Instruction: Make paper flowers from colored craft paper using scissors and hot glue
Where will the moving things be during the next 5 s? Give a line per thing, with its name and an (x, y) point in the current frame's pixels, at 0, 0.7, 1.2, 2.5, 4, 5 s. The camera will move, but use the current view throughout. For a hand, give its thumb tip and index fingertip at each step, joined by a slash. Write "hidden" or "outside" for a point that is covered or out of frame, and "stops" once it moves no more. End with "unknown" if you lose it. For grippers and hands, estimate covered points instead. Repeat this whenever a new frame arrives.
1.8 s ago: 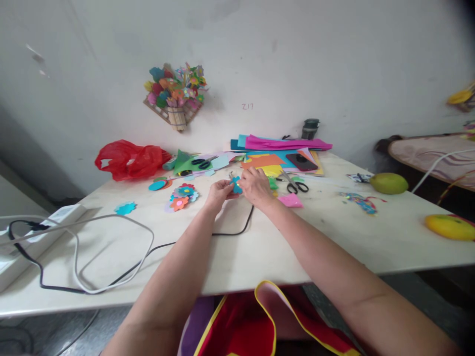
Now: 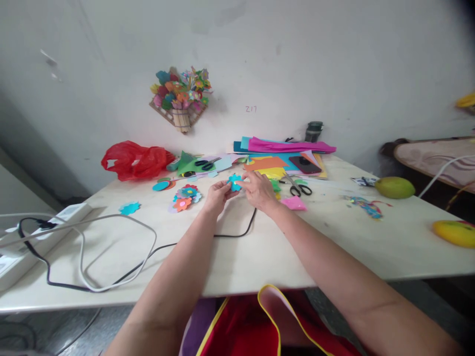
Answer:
left hand: (234, 182)/(233, 184) (238, 184)/(236, 185) (240, 185)/(238, 186) (240, 188)/(237, 189) (242, 190)/(238, 190) (243, 190)/(240, 192)
right hand: (247, 187)/(236, 183) (244, 184)/(242, 186) (244, 184)/(243, 185) (244, 186)/(240, 186) (243, 179)/(250, 190) (244, 180)/(249, 189)

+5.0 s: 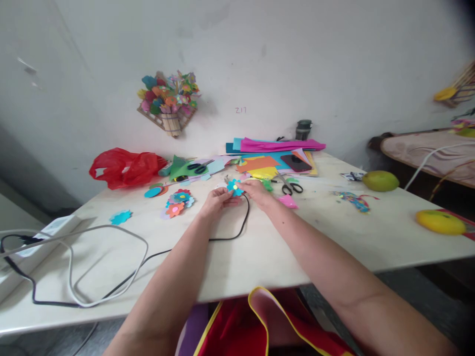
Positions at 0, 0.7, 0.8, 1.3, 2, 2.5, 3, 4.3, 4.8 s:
left hand: (235, 192)/(233, 195) (217, 183)/(222, 185) (219, 181)/(225, 188) (231, 189)/(228, 195) stops
right hand: (236, 183)/(241, 191) (238, 183)/(244, 188) (237, 185)/(244, 189) (237, 183)/(242, 192) (233, 191)/(243, 195) (231, 192)/(243, 195) (232, 190)/(244, 194) (232, 191)/(242, 193) (234, 185)/(239, 192)

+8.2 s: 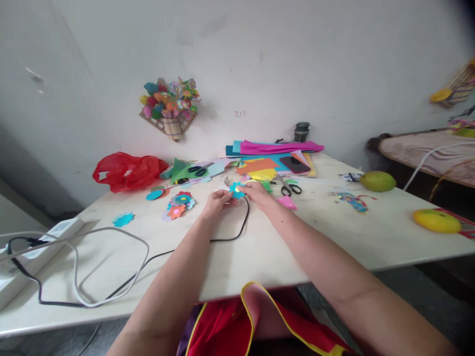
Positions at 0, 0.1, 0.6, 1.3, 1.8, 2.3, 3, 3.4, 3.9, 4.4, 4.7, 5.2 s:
right hand: (236, 187)/(244, 193) (237, 187)/(245, 192) (235, 187)/(240, 193) (237, 185)/(242, 192) (235, 188)/(241, 194) (235, 189)/(240, 194) (250, 172)/(247, 177) (241, 178)/(240, 184) (236, 186)/(240, 191) stops

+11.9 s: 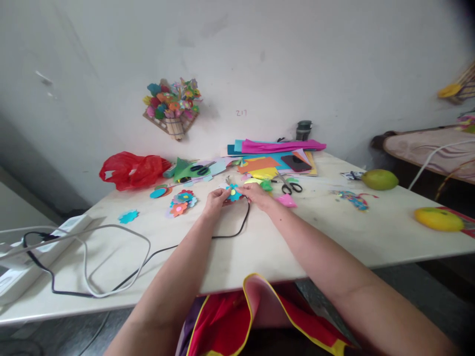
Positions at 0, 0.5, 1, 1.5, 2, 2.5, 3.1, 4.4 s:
right hand: (235, 188)/(239, 195) (237, 188)/(242, 192) (240, 185)/(242, 188) (241, 183)/(243, 186) (237, 188)/(238, 191) stops

